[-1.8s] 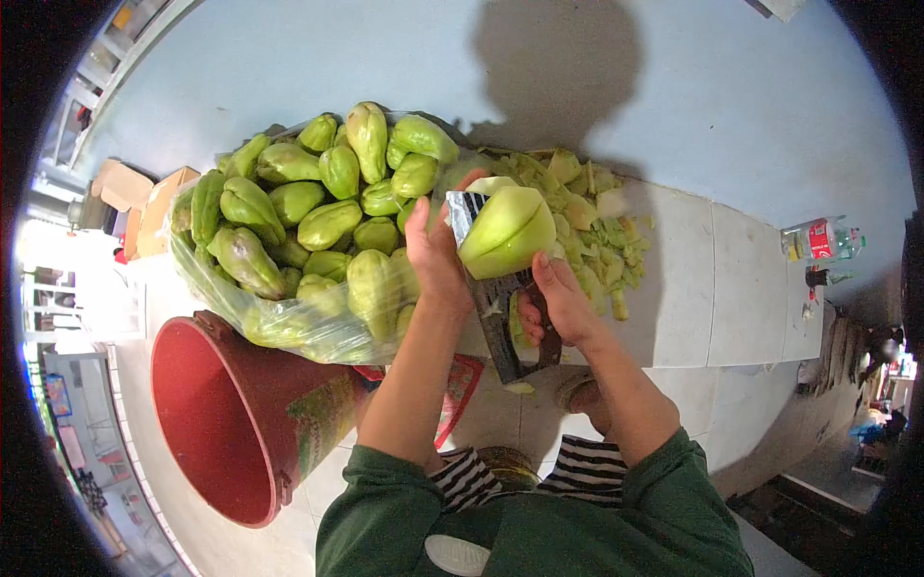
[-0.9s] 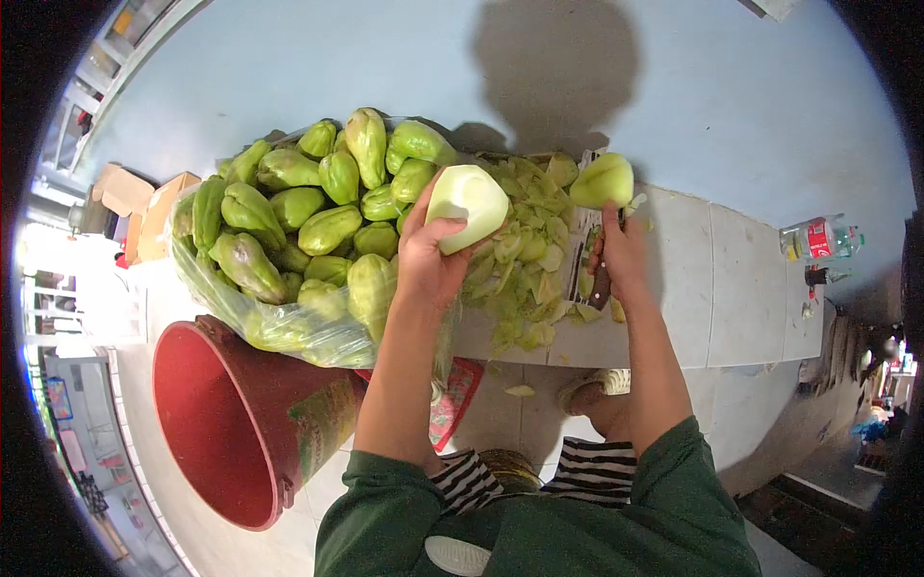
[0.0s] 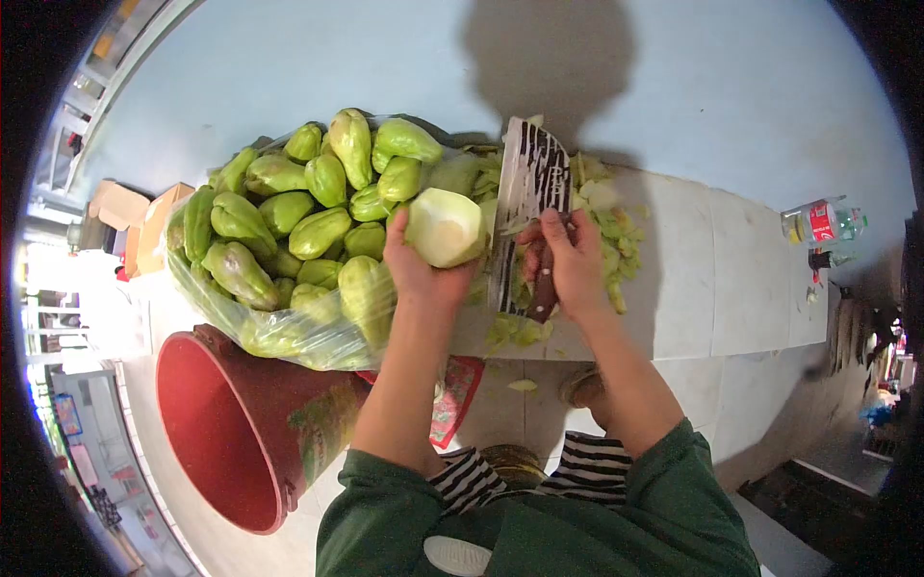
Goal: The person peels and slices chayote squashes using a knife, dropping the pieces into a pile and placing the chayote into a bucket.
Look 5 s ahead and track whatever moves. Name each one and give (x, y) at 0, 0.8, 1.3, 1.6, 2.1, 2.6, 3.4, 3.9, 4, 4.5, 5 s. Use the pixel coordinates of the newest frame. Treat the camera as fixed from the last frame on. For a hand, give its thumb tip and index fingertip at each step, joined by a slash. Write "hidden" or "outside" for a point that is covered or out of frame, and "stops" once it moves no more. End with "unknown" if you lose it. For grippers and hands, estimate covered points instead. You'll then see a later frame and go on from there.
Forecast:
cleaver with black striped blade: (531, 188) (510, 229) (514, 227) (513, 222) (514, 210) (512, 219) (441, 277) (440, 265) (437, 258) (453, 237) (524, 203)
peeled chayote half: (445, 228) (431, 223) (437, 227) (448, 227) (473, 232) (473, 244) (392, 217) (421, 217) (429, 221) (431, 214) (440, 217)
left hand: (402, 208)/(437, 192) (380, 184)/(432, 176) (381, 186)/(433, 181) (387, 188)/(446, 184) (422, 188)/(474, 189) (429, 188)/(482, 195) (331, 229)/(359, 184) (358, 224)/(397, 185) (370, 224)/(409, 189) (376, 202)/(423, 175) (386, 184)/(444, 172)
right hand: (548, 210)/(548, 224) (535, 231)/(546, 260) (538, 232)/(552, 261) (534, 229)/(546, 263) (532, 224)/(539, 259) (542, 222)/(549, 252) (474, 314)/(480, 303) (478, 305)/(481, 289) (479, 301)/(481, 285) (487, 280)/(499, 265) (542, 229)/(563, 242)

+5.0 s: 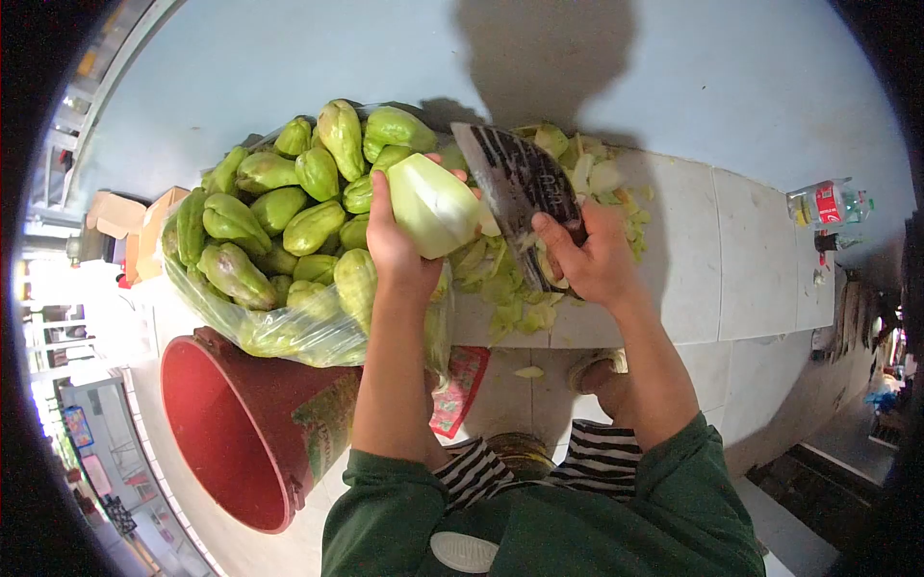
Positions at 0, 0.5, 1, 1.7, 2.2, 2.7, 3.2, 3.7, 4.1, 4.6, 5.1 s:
cleaver with black striped blade: (520, 188) (506, 213) (507, 198) (502, 202) (499, 197) (492, 196) (503, 196) (500, 213) (472, 220) (434, 245) (430, 243)
peeled chayote half: (432, 206) (424, 216) (448, 225) (458, 233) (457, 226) (459, 220) (457, 226) (447, 223) (404, 203) (405, 199) (420, 200)
left hand: (373, 175)/(434, 159) (360, 177)/(417, 161) (388, 179)/(447, 172) (410, 182)/(459, 184) (413, 180)/(460, 185) (424, 184)/(458, 193) (406, 179)/(452, 173) (391, 179)/(440, 167) (356, 190)/(394, 158) (341, 214)/(378, 167) (358, 214)/(399, 170)
right hand: (540, 215)/(563, 228) (528, 227)/(552, 248) (528, 219)/(547, 244) (523, 224)/(544, 254) (516, 226)/(531, 249) (506, 233)/(525, 237) (518, 224)/(539, 247) (514, 234)/(540, 255) (495, 257)/(511, 250) (480, 285)/(483, 272) (476, 282)/(478, 269)

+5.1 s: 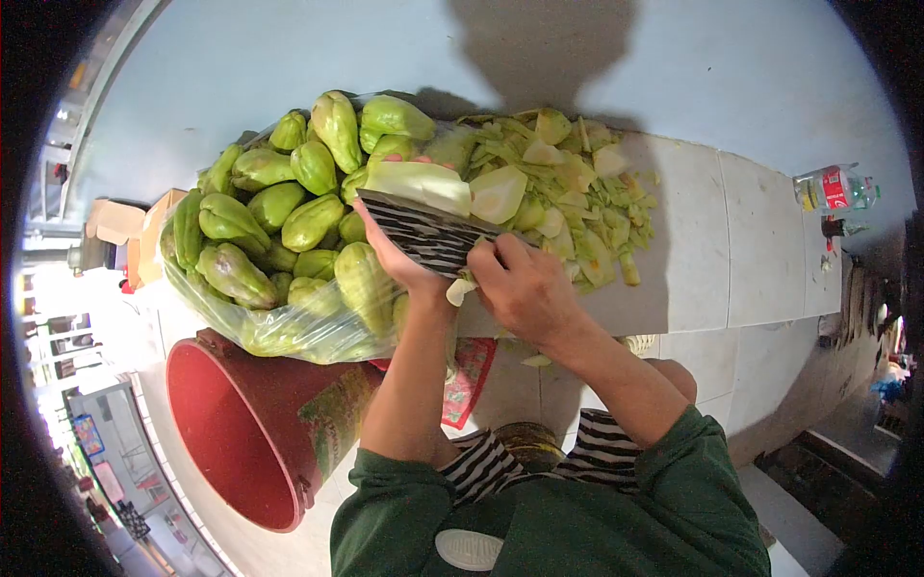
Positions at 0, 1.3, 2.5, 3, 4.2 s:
cleaver with black striped blade: (430, 235) (532, 158) (494, 216) (596, 148) (536, 165)
peeled chayote half: (419, 190) (432, 199) (450, 179) (399, 186) (327, 220)
left hand: (353, 207)/(395, 160) (362, 174)/(428, 144) (473, 218)/(451, 166) (343, 169)/(414, 133) (282, 216)/(342, 171)
right hand: (480, 274)/(482, 261) (541, 191)/(563, 199) (545, 253)/(550, 234) (589, 179)/(605, 181) (551, 196)/(570, 202)

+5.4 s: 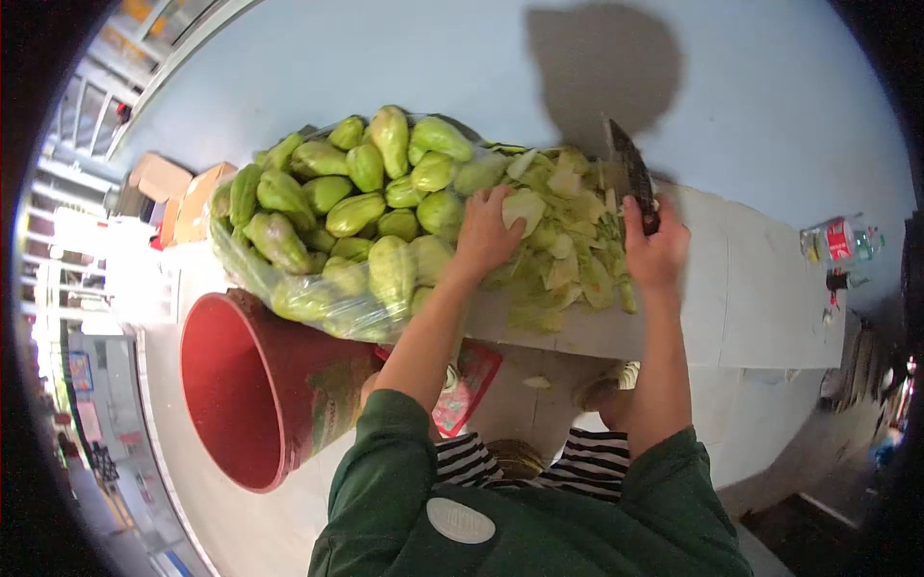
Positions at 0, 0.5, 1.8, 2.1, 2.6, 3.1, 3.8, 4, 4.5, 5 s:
cleaver with black striped blade: (627, 170) (630, 175) (515, 226) (512, 219) (525, 208) (535, 198) (533, 194) (533, 195) (530, 198) (546, 191)
peeled chayote half: (523, 211) (532, 213) (443, 205) (449, 203) (475, 212) (490, 209) (489, 205) (493, 205) (494, 211) (422, 186)
left hand: (524, 221)/(512, 187) (531, 240)/(522, 194) (414, 177)/(454, 161) (417, 173)/(460, 161) (441, 178)/(479, 173) (456, 176)/(495, 173) (479, 186)/(493, 167) (479, 179)/(495, 167) (490, 208)/(505, 180) (375, 175)/(406, 147)
right hand: (628, 200)/(641, 207) (637, 203)/(647, 213) (532, 233)/(542, 257) (527, 229)/(538, 253) (538, 220)/(544, 246) (543, 212)/(548, 236) (539, 210)/(543, 235) (539, 211)/(545, 237) (540, 212)/(545, 234) (544, 222)/(559, 228)

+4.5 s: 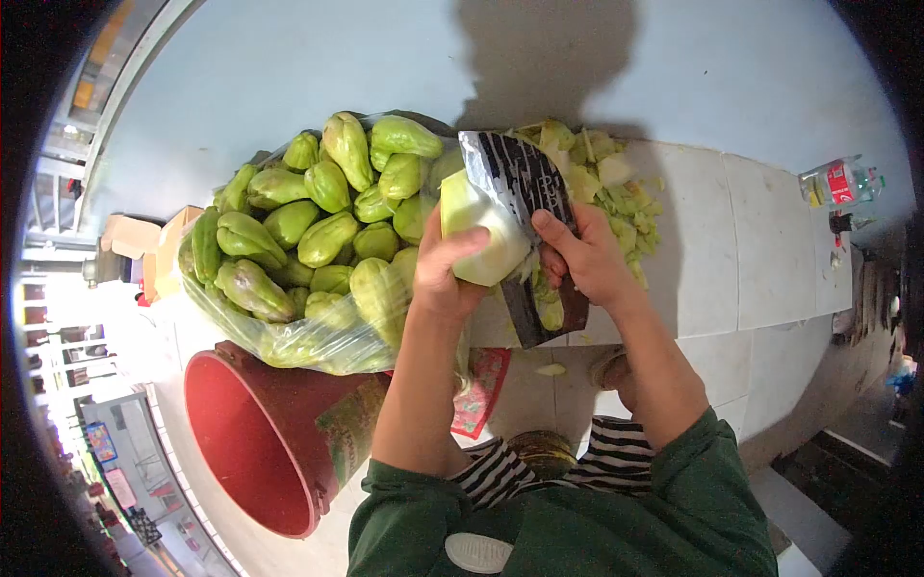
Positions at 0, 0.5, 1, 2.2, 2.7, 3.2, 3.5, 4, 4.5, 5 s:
cleaver with black striped blade: (520, 199) (537, 187) (438, 288) (441, 277) (436, 269) (438, 262) (435, 252) (437, 243) (457, 220) (547, 163)
peeled chayote half: (481, 231) (387, 211) (378, 217) (403, 213) (416, 211) (427, 208) stops
left hand: (474, 227)/(486, 183) (328, 210)/(360, 165) (319, 235)/(335, 178) (341, 228)/(367, 172) (356, 225)/(380, 173) (361, 217)/(401, 167) (364, 221)/(395, 170) (385, 214)/(407, 168) (384, 200)/(412, 159) (381, 179)/(440, 152)
right hand: (535, 216)/(544, 239) (541, 224)/(559, 228) (483, 322)/(490, 306) (483, 315)/(488, 301) (480, 313)/(487, 295) (483, 306)/(490, 290) (479, 302)/(489, 288) (482, 293)/(491, 281) (493, 270)/(500, 241) (559, 193)/(569, 187)

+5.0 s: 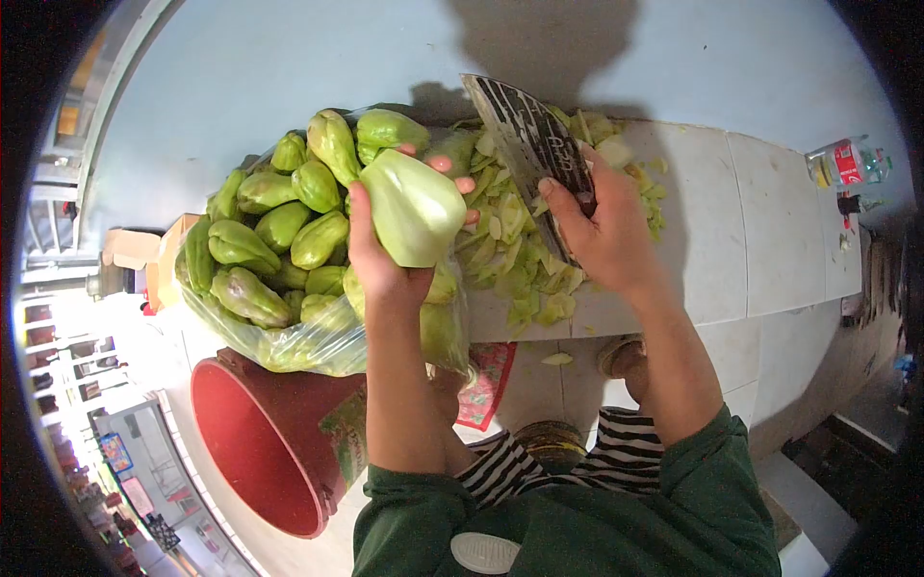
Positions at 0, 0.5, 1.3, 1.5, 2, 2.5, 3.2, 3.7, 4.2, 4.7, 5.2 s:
cleaver with black striped blade: (534, 151) (499, 198) (467, 241) (470, 243) (515, 191) (515, 170) (524, 177) (532, 175) (544, 181) (563, 174) (550, 194)
peeled chayote half: (413, 208) (396, 216) (436, 190) (442, 192) (411, 211) (418, 227) hidden hidden hidden (453, 217) (423, 218)
left hand: (354, 182)/(418, 147) (323, 197)/(393, 152) (460, 221)/(435, 171) (464, 227)/(442, 174) (425, 227)/(416, 183) (407, 213)/(405, 178) (511, 258)/(546, 196) (520, 261)/(558, 204) (458, 236)/(477, 167) (447, 198)/(445, 170) (395, 189)/(404, 174)
right hand: (548, 184)/(560, 176) (521, 207)/(546, 232) (518, 263)/(519, 255) (520, 261)/(521, 253) (554, 231)/(556, 214) (556, 210)/(558, 191) (571, 213)/(567, 184) (576, 210)/(575, 183) (591, 211)/(589, 182) (592, 213)/(600, 176) (575, 209)/(591, 197)

